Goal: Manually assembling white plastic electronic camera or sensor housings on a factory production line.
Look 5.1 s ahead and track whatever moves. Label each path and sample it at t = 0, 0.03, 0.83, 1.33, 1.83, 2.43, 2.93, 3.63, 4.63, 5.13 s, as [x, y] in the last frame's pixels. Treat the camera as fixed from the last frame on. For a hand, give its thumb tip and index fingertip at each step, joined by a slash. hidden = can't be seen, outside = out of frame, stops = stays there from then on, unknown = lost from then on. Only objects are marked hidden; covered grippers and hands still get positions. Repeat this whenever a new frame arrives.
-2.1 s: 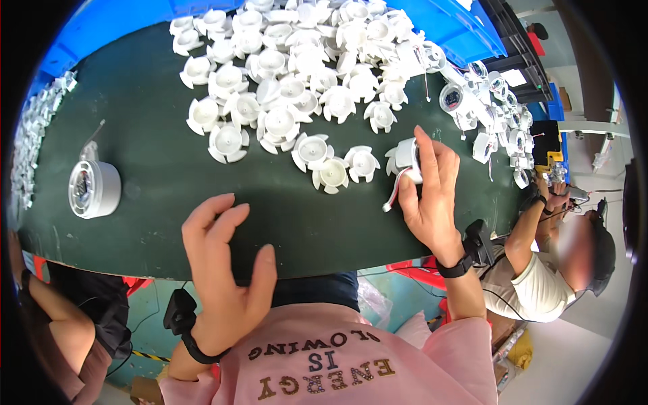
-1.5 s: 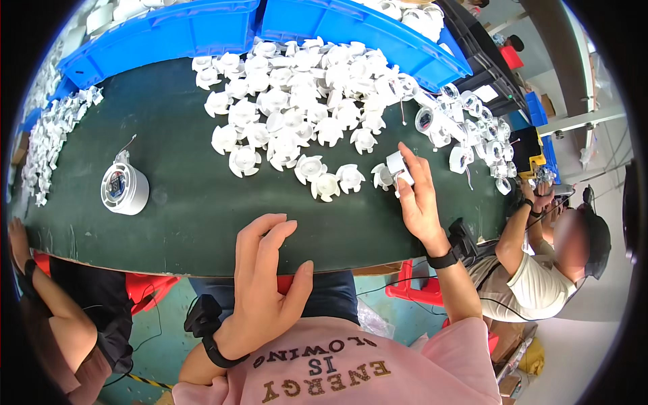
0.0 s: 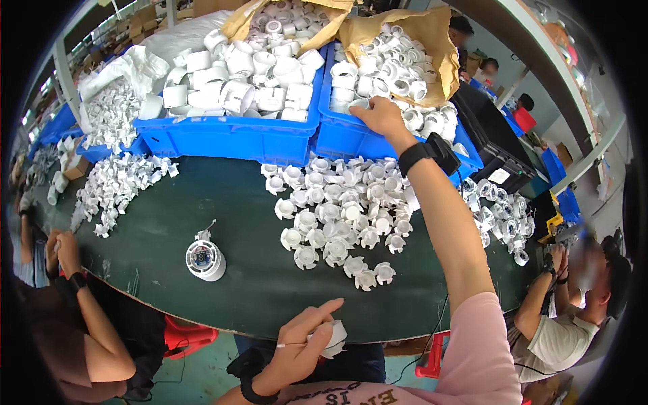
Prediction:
white motor housing with wire: [332, 337] [333, 336] [346, 332] [339, 336] [343, 337] [387, 324] [391, 331] [388, 318] [377, 314] [213, 264]
white plastic fan impeller: [337, 349] [338, 348] [362, 340] hidden hidden hidden hidden hidden hidden hidden
white plastic ring cover: [358, 105] [357, 105] [371, 316] [362, 336] [368, 342] [392, 309] [393, 316] hidden hidden hidden
white cylindrical outer shell: hidden hidden hidden hidden hidden hidden [202, 95] [358, 314] [355, 307] [217, 268]
left hand: [326, 328]/[333, 307] [326, 327]/[336, 307] [356, 325]/[359, 318] [343, 320]/[346, 314] [352, 333]/[350, 320] [400, 358]/[401, 298] [214, 96]/[199, 102] [375, 322]/[372, 304] [357, 308]/[358, 278] [221, 254]/[203, 234]
right hand: [352, 109]/[371, 105] [350, 109]/[370, 106] [370, 337]/[355, 300] [354, 357]/[361, 317] [361, 364]/[362, 322] [374, 342]/[396, 302] [371, 336]/[397, 307] [371, 346]/[396, 297] [364, 338]/[391, 293] [470, 252]/[480, 233]

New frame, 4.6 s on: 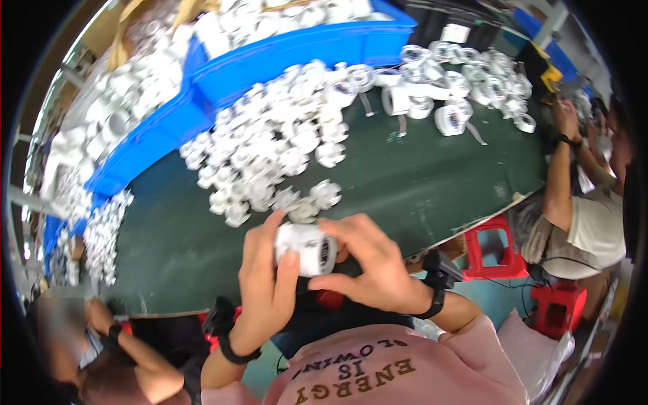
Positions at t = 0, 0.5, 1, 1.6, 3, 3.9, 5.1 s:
white motor housing with wire: [324, 251] [177, 259] [134, 262] stops
white motor housing with wire: [450, 119] [446, 115] [369, 173] [390, 167] [243, 297] [295, 276] [299, 286]
white plastic fan impeller: [325, 193] [325, 193] [325, 193] [370, 183] [254, 292] hidden hidden
white plastic ring cover: hidden hidden hidden hidden [281, 15] [304, 253] [319, 287]
white cylindrical outer shell: [300, 249] [184, 260] [143, 262] stops
left hand: [288, 253]/[279, 218] [170, 248]/[160, 237] [146, 253]/[114, 242] [253, 293]/[226, 261] [226, 277]/[242, 267] [307, 272]/[302, 254] [281, 271]/[303, 259]
right hand: [317, 284]/[322, 222] [446, 130]/[446, 102] [362, 190]/[359, 149] [390, 175]/[382, 143] [271, 23]/[281, 2] [317, 268]/[301, 217] [321, 306]/[300, 265]

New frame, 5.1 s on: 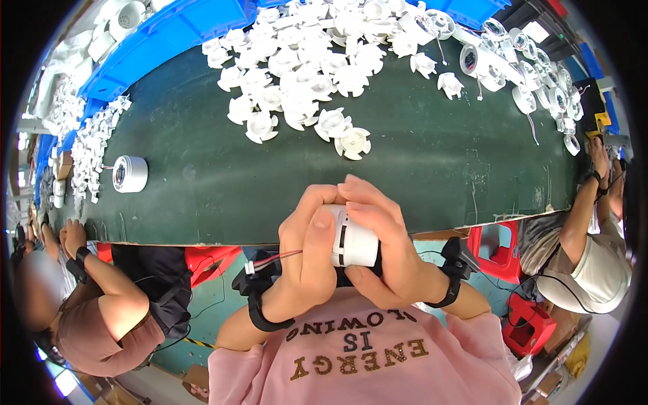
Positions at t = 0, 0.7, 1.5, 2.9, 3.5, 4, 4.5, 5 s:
white motor housing with wire: [332, 233] [388, 207] [398, 193] [342, 249] [242, 194] [147, 166] [137, 159] [137, 159]
white motor housing with wire: [471, 60] [471, 60] [471, 60] [471, 60] [471, 60] [473, 73] [452, 76] [462, 80]
white plastic fan impeller: [450, 85] [450, 85] [450, 85] [450, 85] [450, 85] [450, 85] [436, 87] [441, 86]
white plastic ring cover: [360, 241] [393, 183] [390, 180] hidden hidden hidden hidden hidden
white cylindrical outer shell: hidden hidden [128, 12] [313, 249] [245, 198] [159, 168] [149, 161] [149, 161]
left hand: [321, 211]/[344, 199] [392, 269]/[367, 162] [151, 6]/[128, 22] [322, 262]/[319, 216] [235, 191]/[233, 160] [134, 171]/[132, 166] [243, 192]/[223, 165] [241, 198]/[227, 173]
right hand: [349, 262]/[347, 208] [404, 219]/[411, 167] [374, 212]/[402, 161] [333, 285]/[339, 207] [394, 193]/[400, 139] [475, 85]/[481, 67] [455, 85]/[454, 59] [467, 87]/[463, 59]

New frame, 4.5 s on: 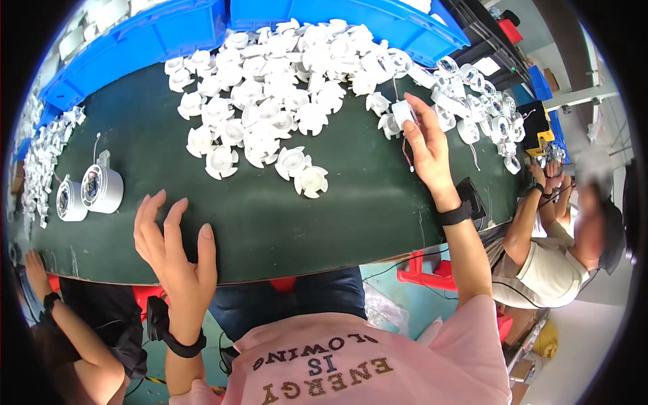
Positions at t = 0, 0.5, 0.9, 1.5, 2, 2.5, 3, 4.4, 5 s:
white motor housing with wire: [404, 114] [412, 117] [401, 115] [235, 245] [221, 274] [213, 264] [265, 253] [294, 265] [300, 275]
white plastic fan impeller: [389, 126] [393, 124] hidden hidden hidden hidden [282, 274] hidden hidden
white plastic ring cover: hidden hidden hidden hidden hidden outside [340, 51] [323, 264] [325, 277]
white plastic ring cover: hidden hidden hidden hidden hidden hidden [318, 62] [341, 152] [341, 152]
left hand: [202, 230]/[182, 201] [200, 236]/[186, 210] [198, 236]/[183, 208] [277, 265]/[227, 192] [238, 281]/[229, 238] [229, 268]/[219, 227] [258, 256]/[268, 209] [279, 241]/[298, 230] [295, 268]/[300, 243]
right hand: [407, 123]/[407, 98] [418, 126]/[416, 99] [405, 125]/[404, 98] [280, 141]/[269, 88] outside outside [341, 72]/[329, 29] [324, 284]/[315, 244] [315, 303]/[325, 236]

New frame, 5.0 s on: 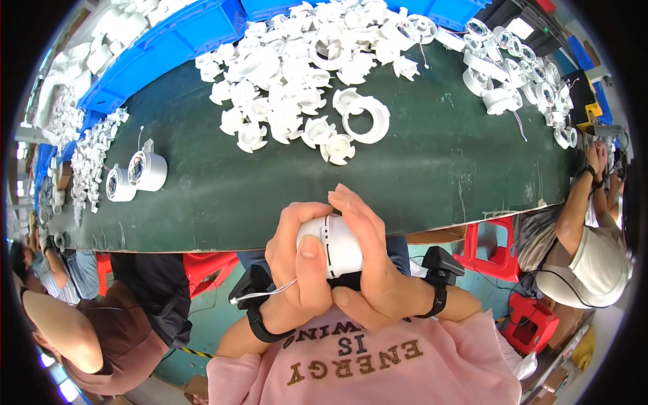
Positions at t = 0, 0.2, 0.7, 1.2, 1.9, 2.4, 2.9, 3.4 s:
white motor housing with wire: [315, 241] [308, 241] [297, 206] [335, 225] [445, 198] [441, 196] [381, 244] [348, 244]
white plastic fan impeller: hidden hidden [303, 172] [335, 180] hidden hidden hidden hidden
white plastic ring cover: [345, 246] [338, 248] [302, 178] [337, 198] [424, 193] [410, 188] hidden hidden
white cylindrical outer shell: hidden hidden hidden hidden [171, 10] [244, 65] [346, 259] [322, 245]
left hand: [310, 234]/[323, 211] [309, 238]/[317, 212] [277, 152]/[329, 163] [331, 180]/[357, 176] [181, 10]/[173, 6] [205, 89]/[205, 60] [337, 253]/[338, 202] [324, 256]/[322, 212]
right hand: [339, 274]/[342, 203] [328, 298]/[336, 211] [352, 234]/[374, 154] [353, 221]/[362, 179] [455, 217]/[423, 170] [450, 215]/[427, 161] [380, 287]/[361, 219] [350, 284]/[352, 208]

